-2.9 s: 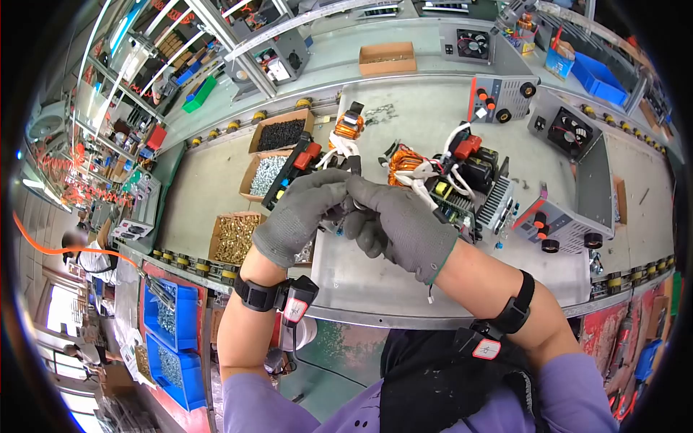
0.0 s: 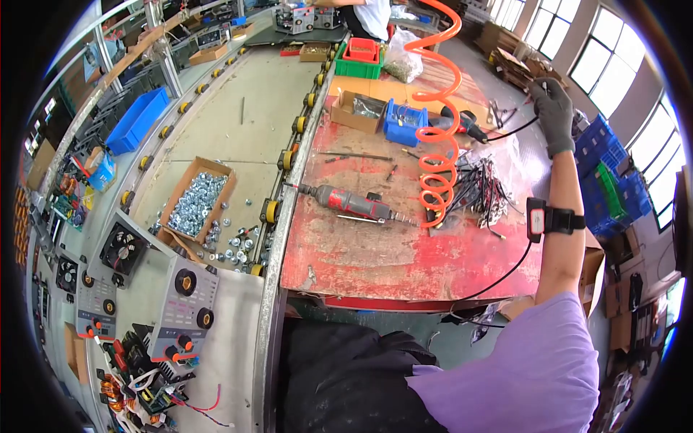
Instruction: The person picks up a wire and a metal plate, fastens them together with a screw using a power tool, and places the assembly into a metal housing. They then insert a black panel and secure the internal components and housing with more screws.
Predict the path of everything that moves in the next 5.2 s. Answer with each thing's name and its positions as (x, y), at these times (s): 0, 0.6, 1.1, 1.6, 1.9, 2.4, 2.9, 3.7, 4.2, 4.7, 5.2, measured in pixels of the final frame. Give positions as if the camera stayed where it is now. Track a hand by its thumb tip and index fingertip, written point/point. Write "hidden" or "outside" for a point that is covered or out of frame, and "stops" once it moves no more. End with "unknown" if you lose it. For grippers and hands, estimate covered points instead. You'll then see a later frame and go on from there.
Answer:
red and grey pneumatic screwdriver: (346, 202) (338, 198) (331, 195) (322, 240) (240, 432) (225, 422) (227, 413) (250, 410) (247, 424) (250, 420) (245, 432)
left hand: outside (347, 374)/(290, 331) outside outside outside outside outside outside outside outside outside
right hand: (534, 85)/(533, 85) (249, 397)/(235, 371) (332, 205)/(332, 182) (336, 258)/(326, 240) outside/(238, 418) (248, 426)/(217, 407) (250, 419)/(220, 398) (275, 423)/(240, 398) outside/(239, 411) (276, 432)/(241, 409) outside/(236, 419)

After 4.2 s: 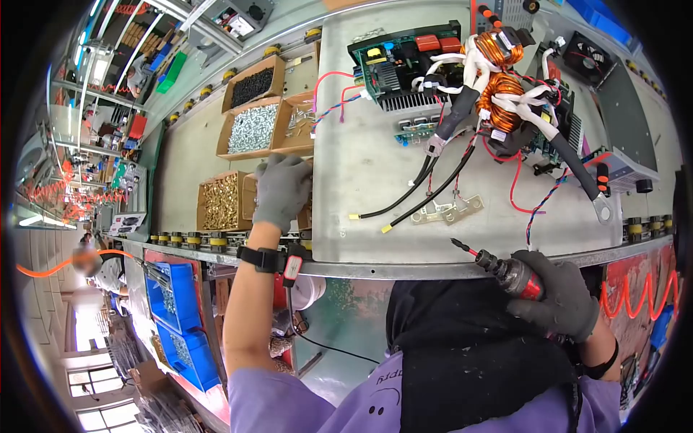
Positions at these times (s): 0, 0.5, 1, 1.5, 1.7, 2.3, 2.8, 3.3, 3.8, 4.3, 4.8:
red and grey pneumatic screwdriver: (522, 280) (528, 284) (516, 283) (521, 292) (526, 292) (536, 301) (550, 318) (560, 330) (594, 327) (603, 322) (585, 311)
metal shunt plate with thin wire: (462, 210) (462, 210) (462, 210) (462, 210) (462, 210) hidden hidden (514, 228) (591, 185) (599, 173) (567, 208)
brass bolt: hidden hidden (442, 224) (457, 227) (460, 226) (523, 231) (544, 252) (518, 262) (571, 247) (589, 234) (562, 229)
left hand: (305, 179)/(308, 173) (306, 175)/(309, 167) (429, 213)/(444, 212) (452, 234)/(463, 212) (464, 240)/(465, 212) (453, 217)/(442, 204) (480, 227)/(467, 208) (511, 229)/(504, 213) (588, 208)/(584, 180) (591, 170)/(587, 171) (557, 197)/(553, 182)
right hand: (510, 314)/(519, 258) (518, 317)/(527, 261) (503, 318)/(513, 258) (515, 322)/(510, 265) (520, 322)/(514, 266) (534, 326)/(536, 277) (546, 346)/(547, 301) (546, 374)/(552, 301) (571, 378)/(587, 298) (580, 370)/(594, 295) (566, 346)/(577, 293)

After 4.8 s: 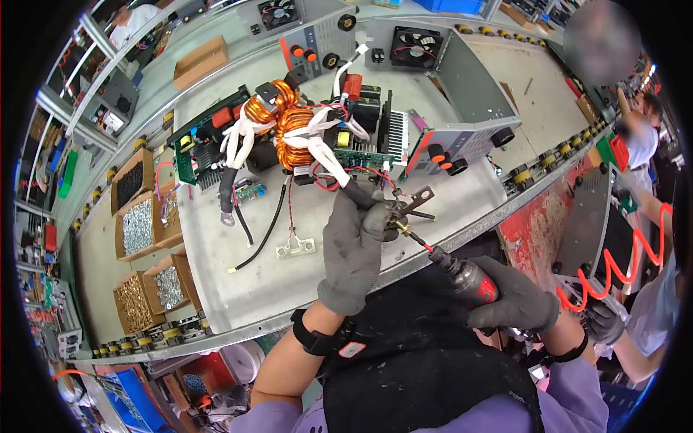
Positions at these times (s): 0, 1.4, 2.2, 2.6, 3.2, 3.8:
red and grey pneumatic screwdriver: (475, 285) (430, 274) hidden hidden (427, 267) (430, 267)
metal shunt plate with thin wire: (412, 202) hidden hidden hidden hidden (385, 196)
brass bolt: (403, 227) hidden hidden hidden (376, 206) (376, 210)
right hand: (466, 326)/(463, 271) (431, 314)/(420, 277) unknown

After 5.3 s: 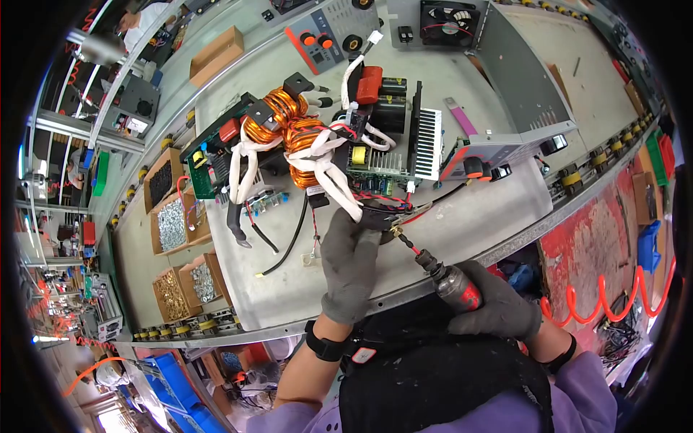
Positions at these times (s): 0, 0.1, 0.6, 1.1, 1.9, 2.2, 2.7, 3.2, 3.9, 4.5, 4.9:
red and grey pneumatic screwdriver: (459, 291) (461, 291) (459, 298) (458, 301) (466, 300) (465, 299) (465, 300) (453, 306) (469, 314) (518, 273) (555, 272)
metal shunt plate with thin wire: (409, 213) (412, 213) (404, 220) (407, 218) (429, 208) (430, 205) (432, 204) (436, 197) hidden hidden hidden
brass bolt: (395, 231) (397, 230) (396, 230) (401, 228) (409, 223) (412, 221) hidden hidden (420, 224) (461, 207) (497, 218)
copper coil with thick lugged cable: (310, 152) (308, 151) (307, 150) (306, 150) (310, 150) (307, 150) (308, 150) (308, 145) (313, 161) (345, 168) (396, 166)
left hand: (375, 230)/(379, 207) (371, 228)/(372, 208) (384, 233)/(379, 222) (404, 219)/(398, 226) (392, 207)/(433, 198) (396, 205)/(431, 193) (395, 205)/(436, 187) (398, 202)/(443, 185) (401, 274)/(391, 231) (255, 285)/(222, 269) (264, 281)/(230, 267)
right hand: (449, 330)/(452, 274) (449, 331)/(452, 274) (448, 330)/(444, 289) (444, 337)/(445, 288) (455, 336)/(451, 285) (452, 330)/(449, 289) (454, 323)/(446, 296) (454, 313)/(431, 300) (468, 350)/(462, 294) (497, 307)/(526, 252) (546, 310)/(556, 269)

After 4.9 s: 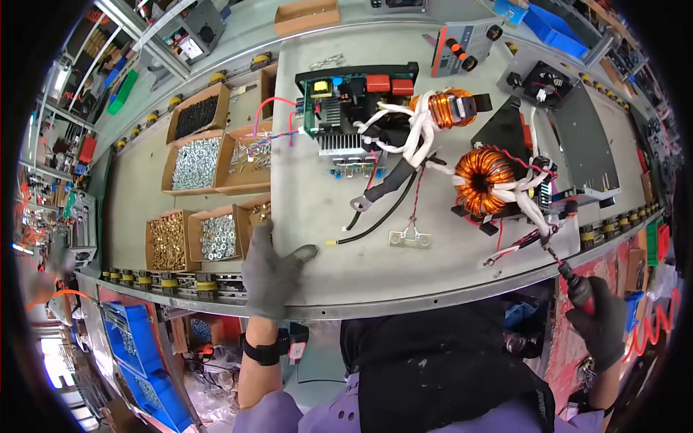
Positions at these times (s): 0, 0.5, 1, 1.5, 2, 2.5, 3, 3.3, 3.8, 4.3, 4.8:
red and grey pneumatic screwdriver: (581, 294) (507, 302) (461, 273) (485, 289) (487, 296) (493, 303) (530, 300) (533, 298) (503, 301) (479, 290) (471, 291)
metal shunt plate with thin wire: (410, 239) (410, 239) (410, 239) (410, 239) (410, 239) (410, 239) (458, 241) (449, 226) (428, 192) (443, 196) (439, 195)
brass bolt: (547, 246) (558, 248) (569, 250) (580, 252) stops
brass bolt: hidden hidden hidden hidden (437, 250) (436, 251) (496, 226) (501, 225) (448, 226) (428, 206) (436, 208)
large grey work tray: (428, 168) (454, 169) stops
copper coil with thick lugged cable: (485, 181) (525, 179) stops
copper transformer with thick lugged cable: (435, 117) (435, 117) (435, 117) (435, 117) (435, 117) (435, 117) (435, 117) (435, 117) (492, 119) stops
left hand: (312, 253)/(271, 227) (342, 247)/(299, 219) (286, 218)/(282, 210) (275, 215)/(268, 208) (439, 253)/(439, 238) (443, 240)/(443, 244) (464, 252)/(461, 227) (454, 245)/(450, 237) (404, 192)/(406, 179) (409, 196)/(421, 177) (426, 183)/(433, 181)
right hand: (573, 322)/(581, 293) (500, 323)/(511, 287) (458, 296)/(464, 257) (475, 313)/(487, 271) (475, 322)/(491, 272) (482, 328)/(490, 280) (524, 323)/(520, 281) (529, 323)/(524, 280) (496, 329)/(490, 281) (474, 310)/(466, 275) (466, 317)/(453, 300)

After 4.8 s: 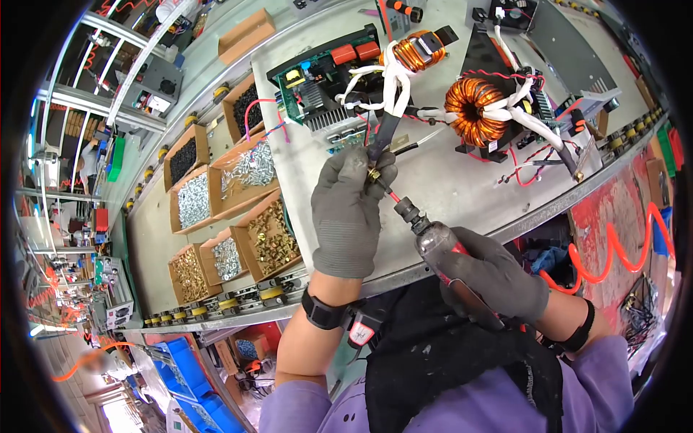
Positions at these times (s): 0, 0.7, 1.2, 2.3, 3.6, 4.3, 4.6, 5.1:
red and grey pneumatic screwdriver: (445, 251) (456, 249) (452, 245) (457, 242) (460, 245) (464, 247) (465, 247) (470, 246)
metal shunt plate with thin wire: (381, 160) (409, 167) (402, 164) (402, 164) (418, 165) (419, 165) (425, 166) (433, 163)
brass bolt: (374, 174) (398, 171) (394, 168) (394, 167) (403, 169) (407, 168) (413, 167) hidden
left hand: (355, 154)/(369, 148) (369, 159)/(385, 152) (227, 251)/(219, 247) (366, 175)/(373, 164) (386, 164)/(395, 147) (395, 172)/(399, 152) (402, 172)/(401, 149) (438, 158)/(415, 172)
right hand: (440, 282)/(433, 265) (448, 286)/(441, 238) (452, 279)/(440, 230) (450, 277)/(441, 232) (455, 270)/(445, 245) (459, 271)/(447, 242) (462, 270)/(449, 248) (466, 268)/(453, 247)

